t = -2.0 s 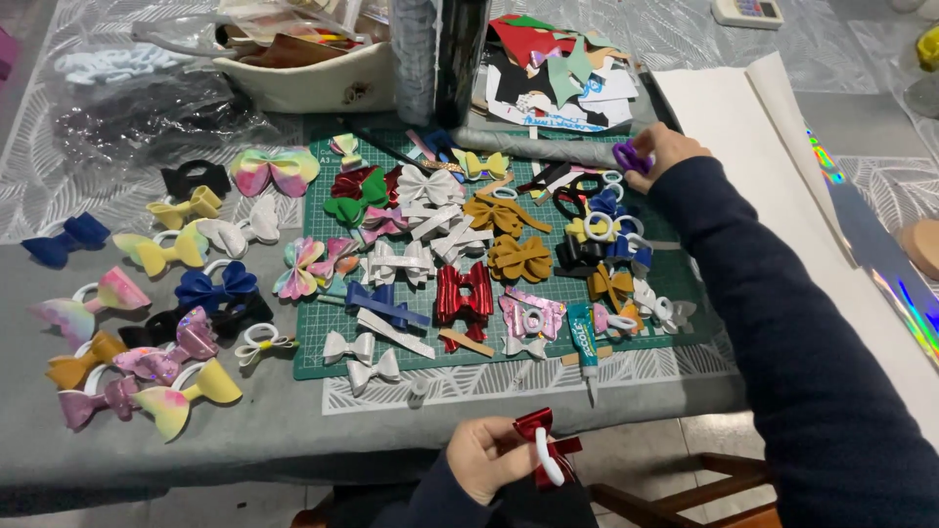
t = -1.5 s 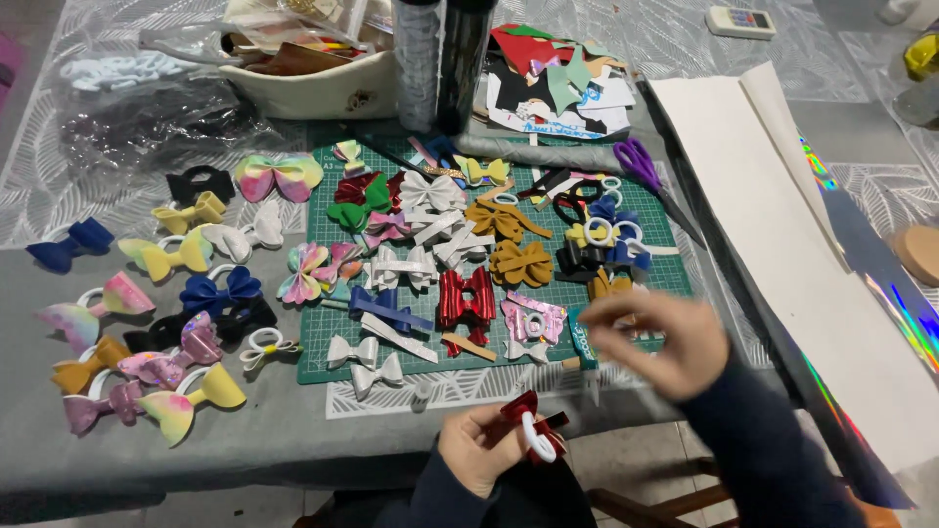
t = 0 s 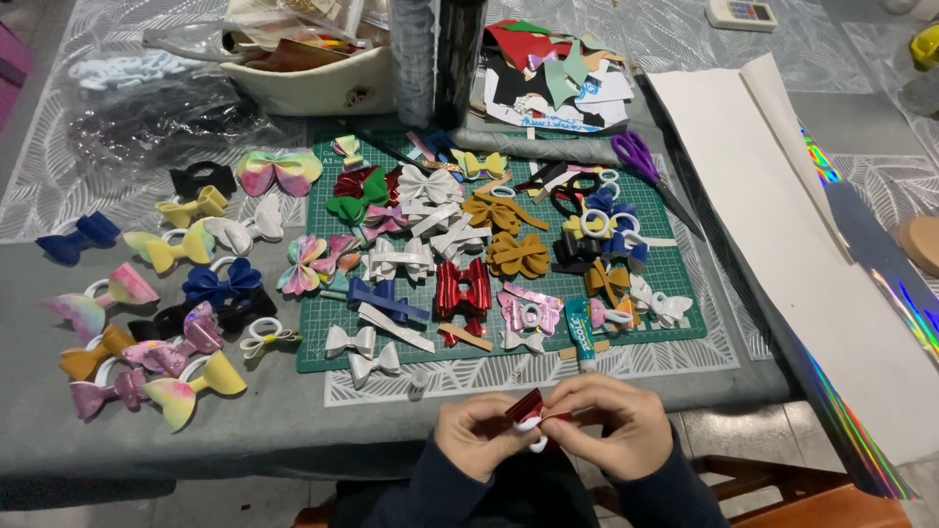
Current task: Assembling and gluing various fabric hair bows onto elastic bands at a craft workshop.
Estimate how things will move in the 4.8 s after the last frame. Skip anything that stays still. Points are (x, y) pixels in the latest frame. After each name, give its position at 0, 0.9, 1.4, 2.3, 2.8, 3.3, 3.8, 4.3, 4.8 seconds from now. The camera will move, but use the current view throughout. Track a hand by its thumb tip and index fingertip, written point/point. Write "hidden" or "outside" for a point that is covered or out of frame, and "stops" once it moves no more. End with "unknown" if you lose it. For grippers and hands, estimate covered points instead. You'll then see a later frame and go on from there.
red metallic bow with white elastic: (531, 419) (522, 429) (515, 423) (541, 417) (542, 404) (536, 394) (547, 395) stops
purple-handled scissors: (650, 175) (632, 147) (731, 169) (756, 296) (636, 473) (611, 463) (573, 449) stops
left hand: (531, 432)/(534, 418) (520, 440)/(523, 424) (512, 429)/(520, 416) (536, 423)/(543, 415) (538, 409)/(540, 395) (535, 398)/(536, 391) (548, 404)/(547, 398) (554, 411)/(551, 404) (553, 414)/(550, 405)
right hand: (551, 426)/(552, 414) (620, 164)/(630, 153) (742, 164)/(777, 160) (805, 328)/(797, 291) (642, 489)/(645, 479) unknown

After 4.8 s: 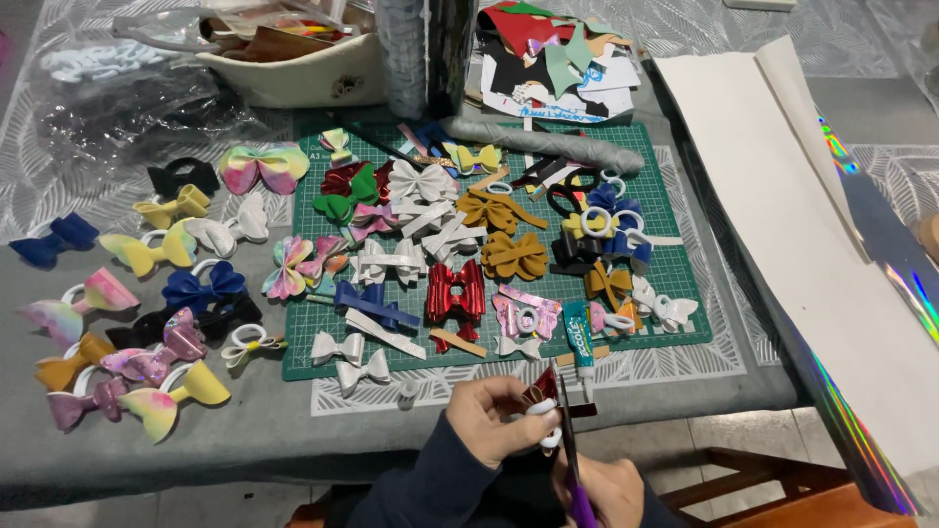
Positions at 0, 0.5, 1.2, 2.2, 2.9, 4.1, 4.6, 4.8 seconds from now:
red metallic bow with white elastic: (546, 408) (537, 412) (534, 413) (522, 430) (514, 445) (502, 486) (523, 465) (524, 471)
purple-handled scissors: (571, 461) (564, 465) (559, 466) (778, 324) (733, 348) stops
left hand: (547, 424)/(544, 413) (540, 425)/(539, 418) (536, 425)/(535, 419) (520, 438)/(528, 422) (515, 461)/(519, 441) (508, 506)/(508, 477) (519, 469)/(514, 450) (533, 470)/(522, 463)
right hand: (556, 515)/(571, 492) (551, 521)/(562, 490) (541, 527)/(545, 477) (786, 370)/(811, 327) (542, 450)/(544, 439) (524, 488)/(549, 472) (571, 349)/(602, 342) (581, 342)/(603, 344)

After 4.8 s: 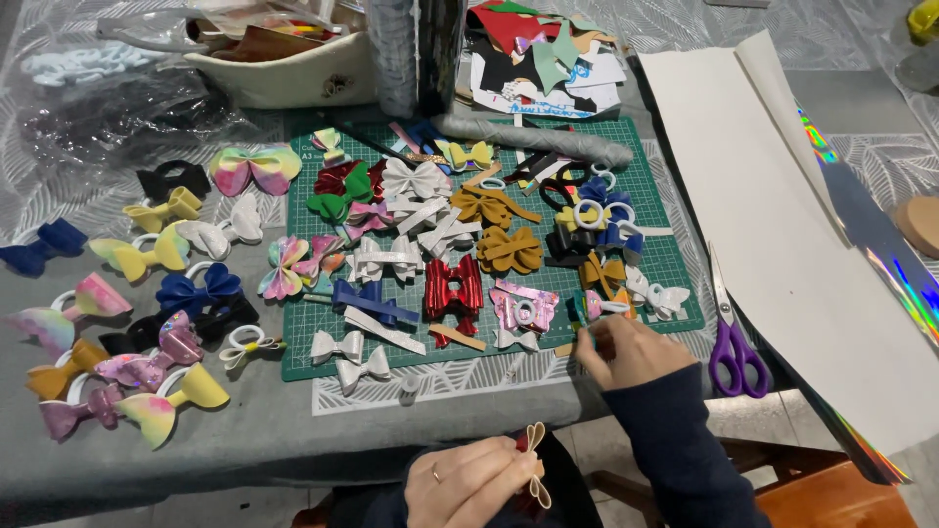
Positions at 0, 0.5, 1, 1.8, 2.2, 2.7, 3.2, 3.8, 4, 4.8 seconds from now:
teal glue tube: (578, 320) (664, 360) (641, 419) (672, 442) (674, 447) (625, 435) (597, 440) (595, 445) (596, 447) (603, 460)
left hand: (541, 463)/(530, 456) (529, 459)/(528, 460) (527, 458)/(530, 463) (529, 456)/(537, 458) (527, 451)/(534, 456) (521, 456)/(531, 462) (524, 467)/(532, 473) (530, 469)/(535, 477) (527, 469)/(535, 479) (532, 474)/(545, 486)
right hand: (580, 337)/(602, 338) (659, 357)/(648, 349) (660, 411)/(644, 403) (693, 441)/(676, 425) (691, 442)/(673, 426) (648, 432)/(631, 419) (612, 435)/(601, 427) (608, 439)/(598, 431) (608, 442)/(598, 437) (619, 450)/(609, 444)

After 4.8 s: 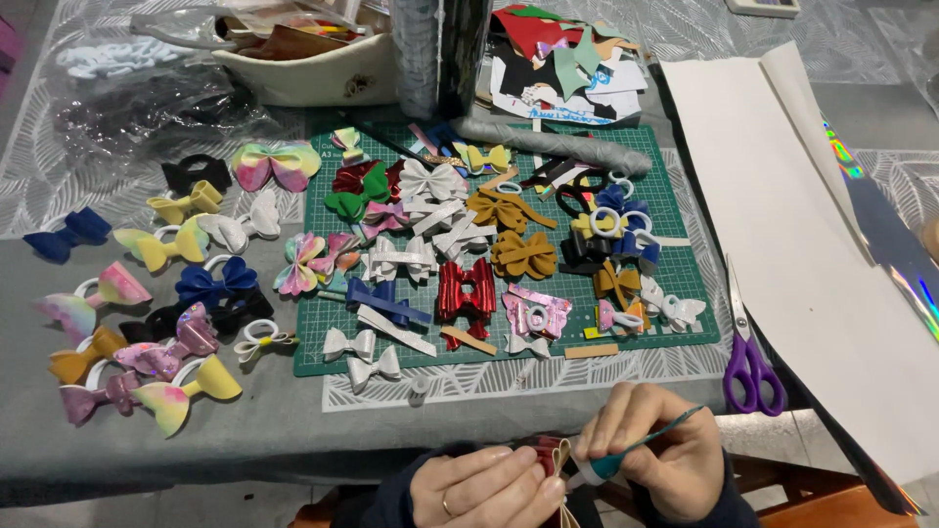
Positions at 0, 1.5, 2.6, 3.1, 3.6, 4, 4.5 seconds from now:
red metallic bow with white elastic: (555, 475) (558, 476) (534, 424) (527, 419) (531, 427) (526, 429) (522, 433)
teal glue tube: (616, 459) (618, 458) (631, 381) (618, 367) stops
left hand: (545, 470)/(558, 482) (547, 472)/(560, 485) (542, 435)/(518, 402) (536, 426)/(532, 406) (541, 436)/(534, 417) (545, 439)/(537, 421) (541, 449)/(540, 429)
right hand: (633, 450)/(622, 445) (637, 448)/(627, 443) (658, 391)/(637, 369) (632, 404)/(631, 375) (559, 444)/(565, 409) (553, 445)/(566, 430) (554, 462)/(560, 446)

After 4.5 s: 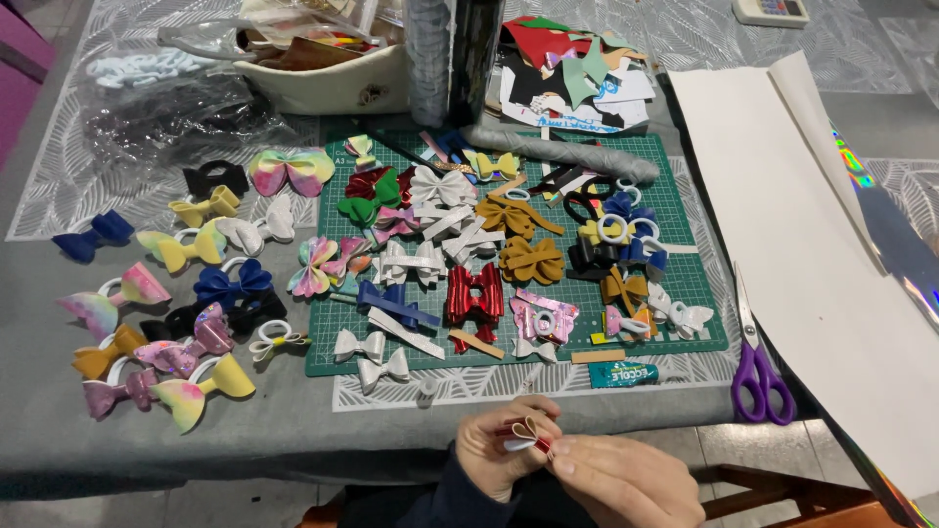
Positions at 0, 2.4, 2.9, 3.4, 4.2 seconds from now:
left hand: (547, 455)/(546, 435) (532, 439)/(535, 426) (525, 438)/(531, 426) (528, 428)/(532, 409) (537, 449)/(537, 433)

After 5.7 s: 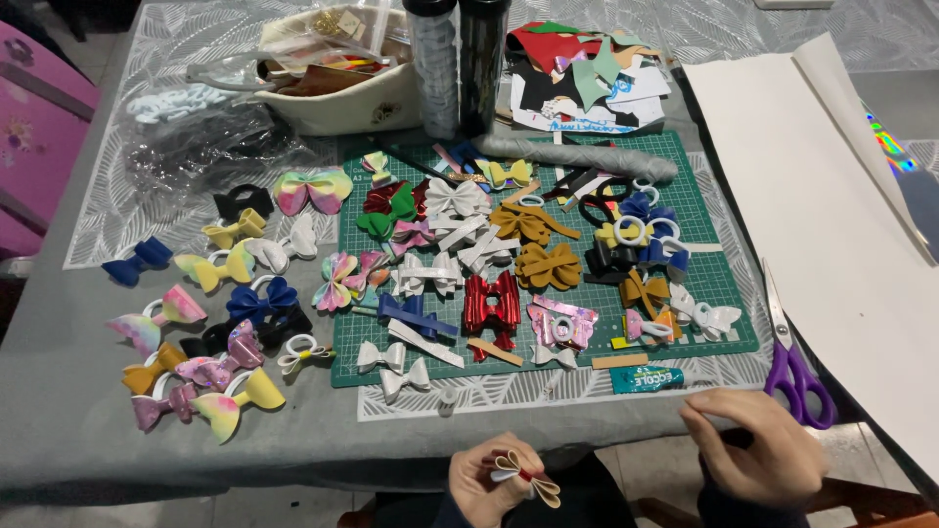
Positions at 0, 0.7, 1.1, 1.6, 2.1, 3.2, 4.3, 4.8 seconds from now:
red metallic bow with white elastic: (525, 477) (512, 464) (512, 461) (513, 463) (519, 463) (519, 463) (501, 468) (469, 466)
left hand: (526, 478)/(529, 464) (515, 466)/(517, 453) (516, 466)/(519, 451) (513, 462)/(517, 450) (519, 468)/(525, 453) (522, 467)/(525, 451) (506, 465)/(509, 456) (476, 471)/(478, 459)
right hand: (683, 412)/(701, 395) (613, 412)/(620, 403) (587, 421)/(593, 412) (584, 425)/(590, 413) (579, 435)/(584, 424) (554, 466)/(559, 452) (492, 130)/(505, 80) unknown

